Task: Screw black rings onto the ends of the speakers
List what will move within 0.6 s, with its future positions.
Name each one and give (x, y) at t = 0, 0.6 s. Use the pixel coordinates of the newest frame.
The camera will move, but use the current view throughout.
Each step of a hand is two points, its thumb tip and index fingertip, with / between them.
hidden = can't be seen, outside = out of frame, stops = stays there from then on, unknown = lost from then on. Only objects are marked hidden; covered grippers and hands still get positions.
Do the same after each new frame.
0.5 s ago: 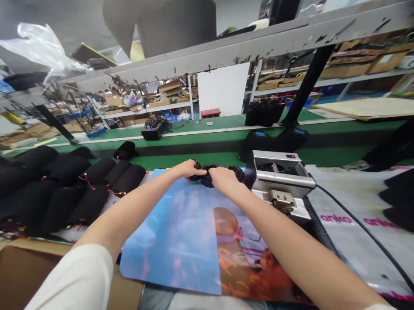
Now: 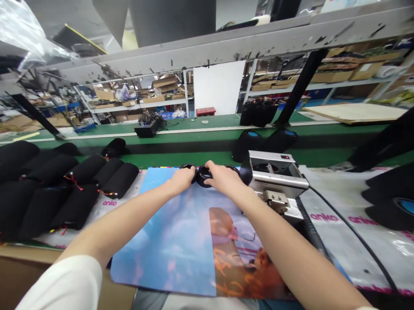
left hand: (193, 181)/(193, 174) (186, 189)/(191, 183)
right hand: (207, 180)/(208, 169) (196, 189)/(195, 180)

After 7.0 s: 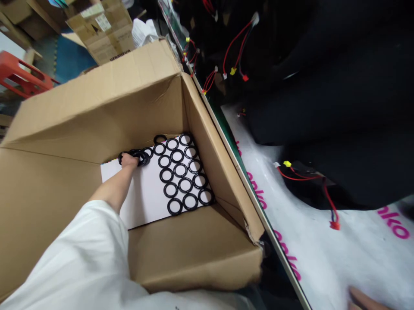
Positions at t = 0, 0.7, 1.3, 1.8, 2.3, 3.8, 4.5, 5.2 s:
bunch of black rings: (135, 158) hidden hidden outside outside hidden hidden hidden

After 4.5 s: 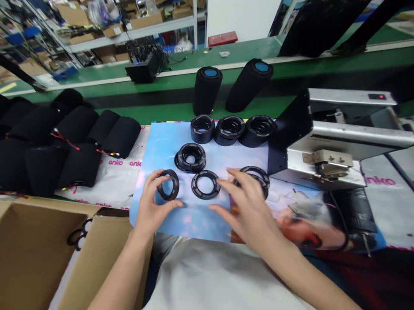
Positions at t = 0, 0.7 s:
black plastic ring: (168, 184) (175, 189)
left hand: (182, 200)/(169, 178) (186, 205)/(177, 185)
right hand: (214, 199)/(220, 181) (204, 196)/(200, 178)

